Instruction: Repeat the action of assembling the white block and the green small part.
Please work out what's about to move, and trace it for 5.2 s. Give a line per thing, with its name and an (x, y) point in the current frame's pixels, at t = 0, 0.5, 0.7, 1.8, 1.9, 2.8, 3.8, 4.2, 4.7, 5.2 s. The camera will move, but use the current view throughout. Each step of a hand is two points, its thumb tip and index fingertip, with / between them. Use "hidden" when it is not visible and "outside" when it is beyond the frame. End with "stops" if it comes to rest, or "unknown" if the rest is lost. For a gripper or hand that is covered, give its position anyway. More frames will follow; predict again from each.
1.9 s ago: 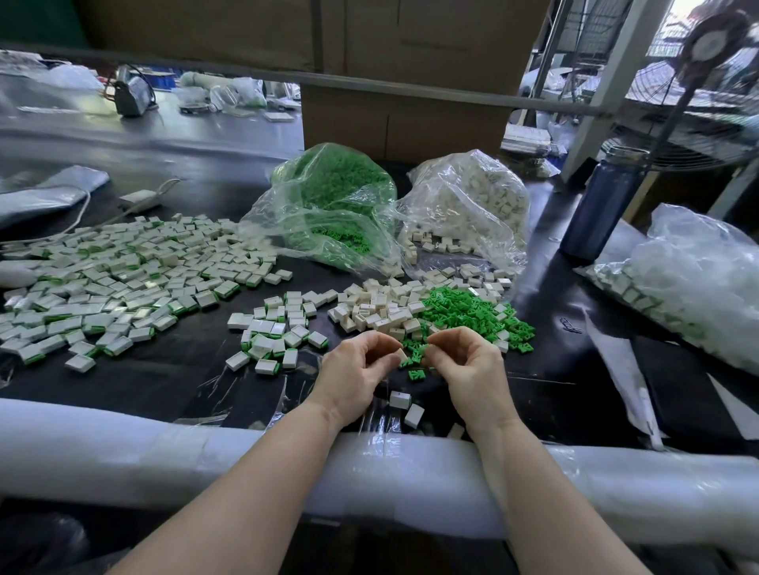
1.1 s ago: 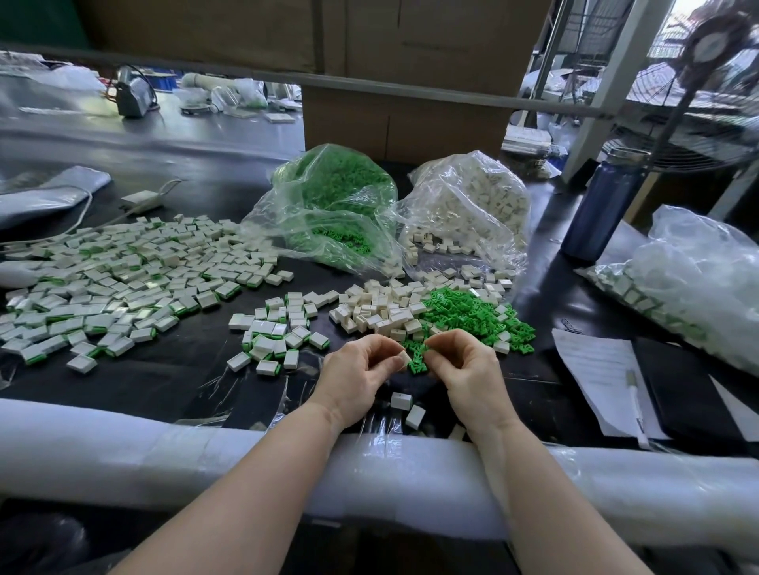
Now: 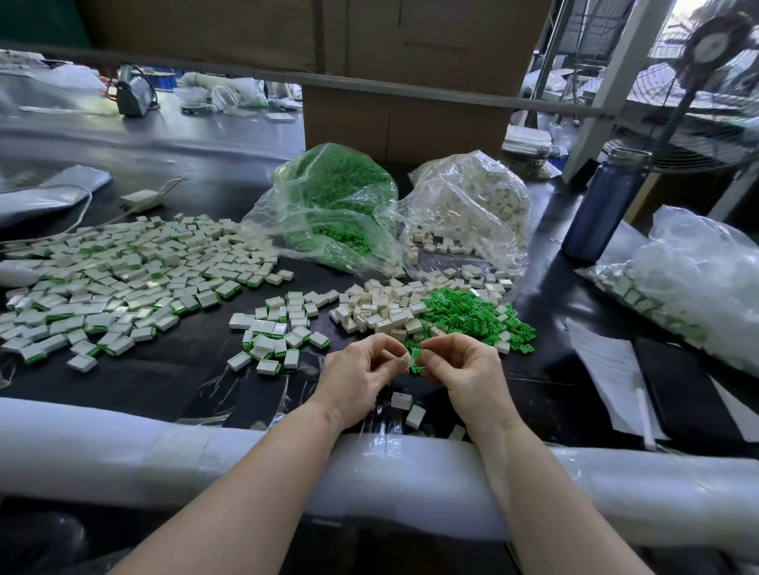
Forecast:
small green part: (416, 353) (414, 355) (415, 359) (410, 368) (411, 368) (414, 356) (408, 364) stops
right hand: (417, 355)/(417, 348) (417, 357)/(417, 353) (416, 357)/(416, 355) (406, 369)/(411, 363) (406, 372)/(411, 364) (415, 354)/(414, 356) (407, 365)/(409, 373) stops

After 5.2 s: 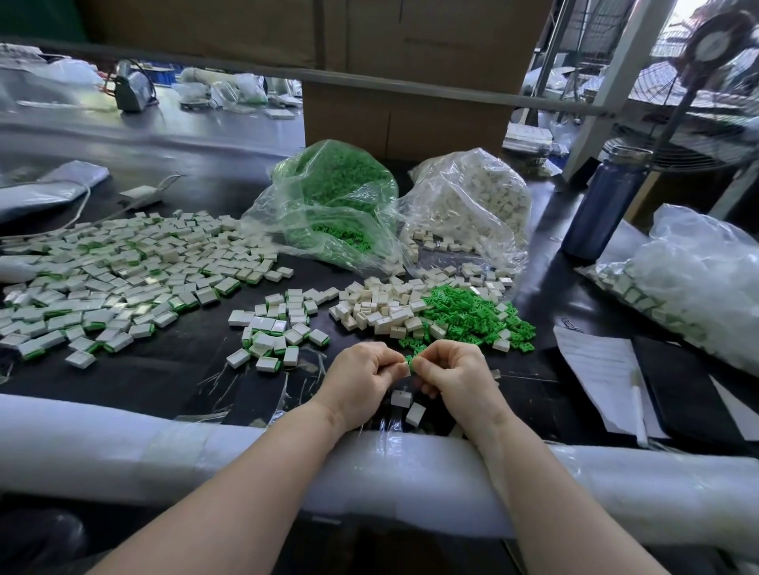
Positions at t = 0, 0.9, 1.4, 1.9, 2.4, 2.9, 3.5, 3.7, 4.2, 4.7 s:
right hand: (408, 361)/(409, 369) (415, 353)/(413, 357) (409, 361)/(410, 367) (405, 363)/(407, 371) (405, 360)/(410, 364) (400, 347)/(392, 366) (403, 353)/(394, 372) stops

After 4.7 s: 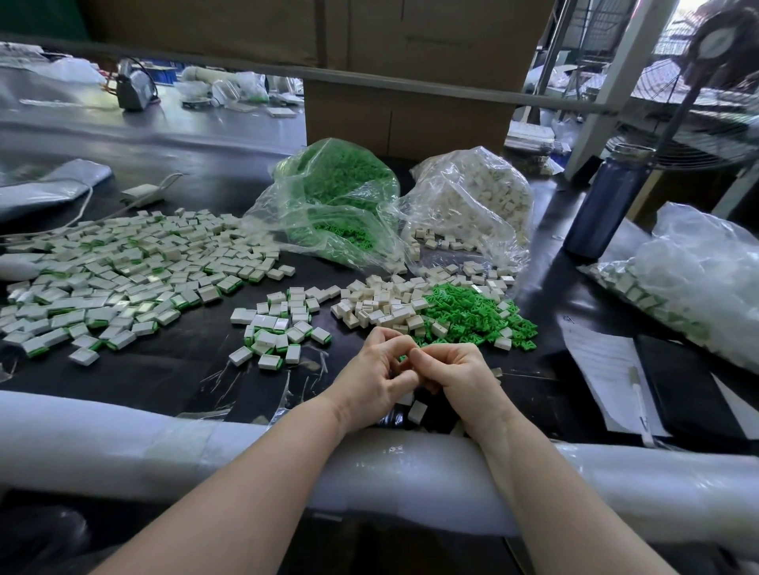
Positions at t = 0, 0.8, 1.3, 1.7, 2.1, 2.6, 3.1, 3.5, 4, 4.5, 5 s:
white block: hidden (408, 354) (410, 355) (372, 334) (360, 331) (345, 329) (331, 326) stops
small green part: hidden (413, 355) (414, 352) (375, 335) hidden hidden hidden hidden hidden (331, 334) (331, 334)
white block: hidden hidden hidden hidden hidden hidden hidden hidden (380, 351) (389, 351) (406, 352)
left hand: (416, 372)/(423, 368) (412, 352)/(413, 350) (416, 355)/(411, 353) (371, 333)/(377, 316) (356, 338)/(338, 320) (389, 336)/(380, 309) (398, 333)/(401, 325) (395, 339)/(398, 331) (383, 341)/(375, 335) (391, 349)/(394, 340) (412, 354)/(411, 352)
right hand: (406, 351)/(399, 371) (412, 347)/(410, 345) (414, 349)/(412, 354) (429, 340)/(432, 350) (443, 336)/(446, 345) (442, 340)/(443, 348) (441, 341)/(443, 349) (434, 353)/(428, 349) (411, 352)/(400, 338) (415, 355)/(416, 351) (421, 349)/(429, 343)

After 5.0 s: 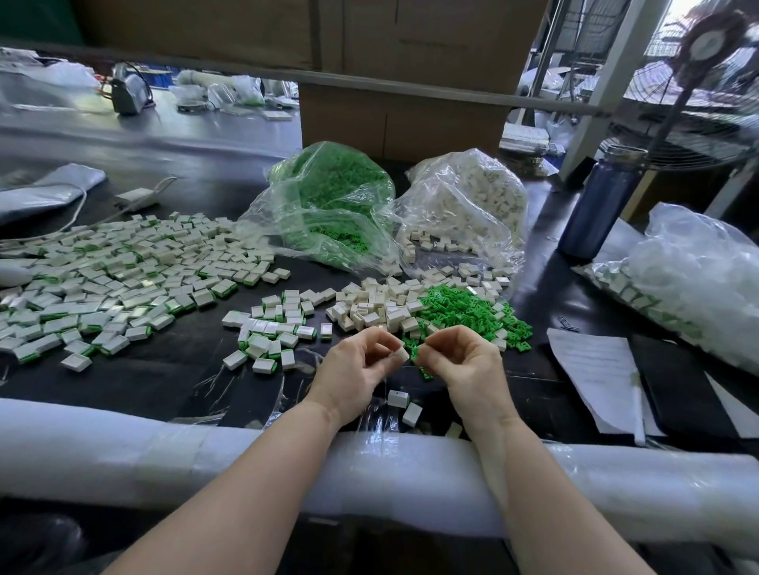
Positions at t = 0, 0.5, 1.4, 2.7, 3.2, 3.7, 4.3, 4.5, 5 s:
white block: (401, 354) (404, 360) (404, 375) (402, 358) (405, 357) (402, 370) (400, 361) (396, 359) hidden
small green part: (415, 354) (411, 357) (410, 371) (407, 352) (410, 353) (408, 355) (405, 357) (400, 357) hidden
left hand: (407, 356)/(406, 354) (408, 364)/(409, 357) (408, 375)/(412, 372) (404, 355)/(409, 353) (407, 359)/(409, 356) (405, 367)/(408, 367) (410, 361)/(413, 358) (397, 362)/(407, 360) (410, 366)/(418, 358)
right hand: (416, 351)/(424, 345) (408, 355)/(415, 354) (406, 375)/(414, 364) (405, 352)/(403, 355) (411, 351)/(412, 362) (403, 365)/(408, 376) (403, 361)/(409, 363) (404, 357)/(402, 361) (400, 351)/(387, 365)

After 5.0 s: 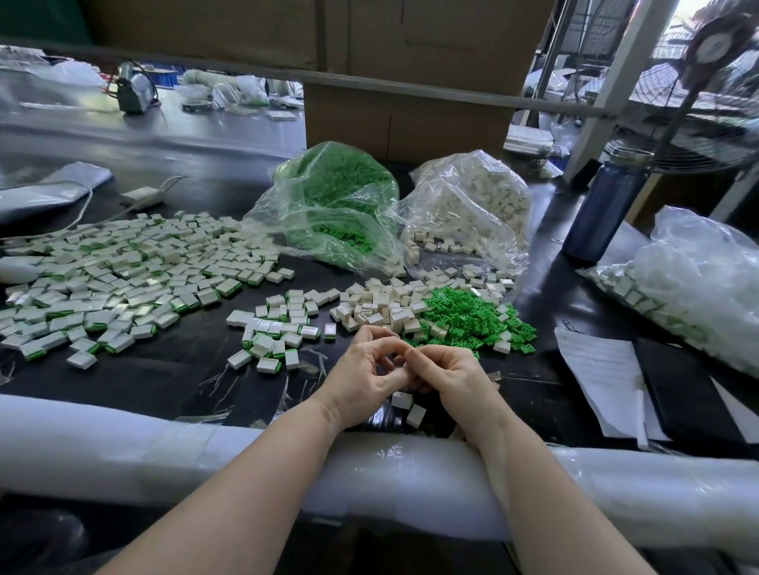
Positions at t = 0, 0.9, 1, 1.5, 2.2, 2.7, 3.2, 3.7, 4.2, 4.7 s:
left hand: (414, 368)/(422, 359) (421, 382)/(430, 372) (421, 382)/(431, 372) (409, 362)/(412, 358) (411, 364)/(414, 351) (415, 369)/(412, 359) (417, 371)/(412, 360) (416, 369)/(412, 361) (412, 357)/(408, 354) (406, 353)/(404, 348)
right hand: (404, 352)/(391, 366) (401, 362)/(394, 370) (401, 362)/(395, 369) (414, 347)/(410, 347) (410, 354)/(404, 354) (411, 358)/(403, 360) (411, 359)/(404, 360) (412, 359)/(404, 361) (407, 356)/(401, 353) (414, 351)/(408, 356)

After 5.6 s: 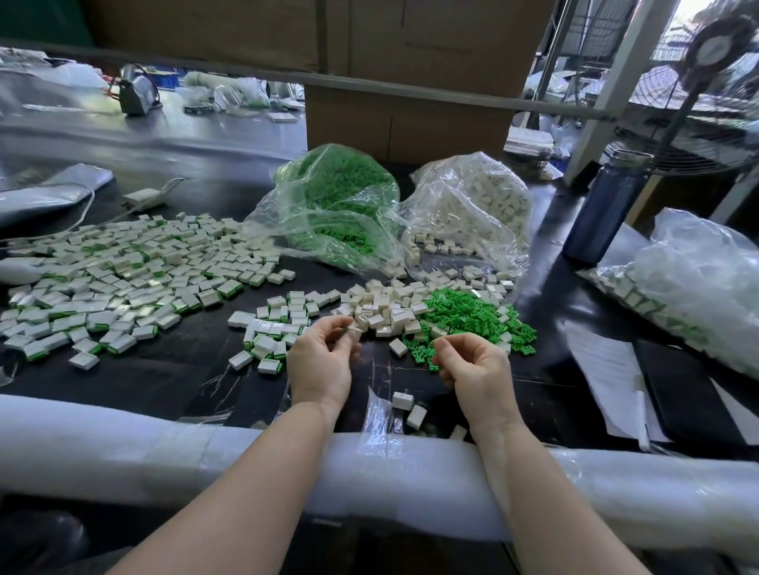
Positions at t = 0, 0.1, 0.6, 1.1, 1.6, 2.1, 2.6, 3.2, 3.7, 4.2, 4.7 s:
white block: (353, 334) (335, 335) stops
white block: (398, 347) (398, 347) (398, 347) (400, 361) (402, 361) (393, 352) (408, 361) (405, 370) (406, 374) (405, 361) (404, 362)
left hand: (351, 330)/(356, 319) (335, 331)/(338, 316) (368, 345)/(367, 322) (398, 351)/(401, 336) (394, 357)/(400, 348) (393, 348)/(402, 339) (406, 360)/(408, 356) (405, 365)/(415, 361) (406, 369)/(413, 367) (409, 371)/(414, 354) (404, 357)/(411, 361)
right hand: (434, 339)/(430, 350) (438, 339)/(435, 346) (442, 353)/(432, 351) (430, 356)/(428, 357) (429, 359)/(431, 358) (423, 354)/(425, 349) (413, 362)/(417, 358) (410, 369)/(417, 361) (409, 376)/(417, 365) (415, 359)/(419, 358) (412, 358)/(411, 369)

